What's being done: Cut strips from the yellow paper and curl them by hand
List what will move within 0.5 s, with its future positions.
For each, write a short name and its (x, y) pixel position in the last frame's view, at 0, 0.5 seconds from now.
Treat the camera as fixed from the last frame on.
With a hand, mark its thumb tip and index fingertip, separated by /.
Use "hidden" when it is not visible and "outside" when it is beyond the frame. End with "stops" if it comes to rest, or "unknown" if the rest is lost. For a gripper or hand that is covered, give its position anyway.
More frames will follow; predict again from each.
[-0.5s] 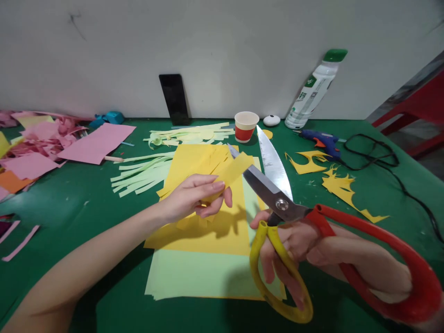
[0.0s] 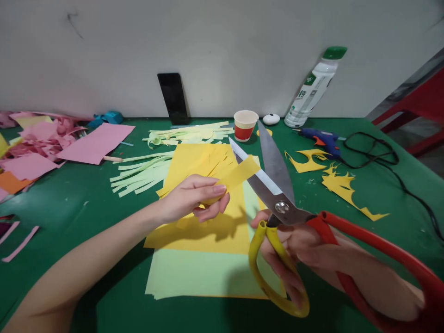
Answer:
right hand: (290, 240)/(312, 293) (290, 228)/(310, 279)

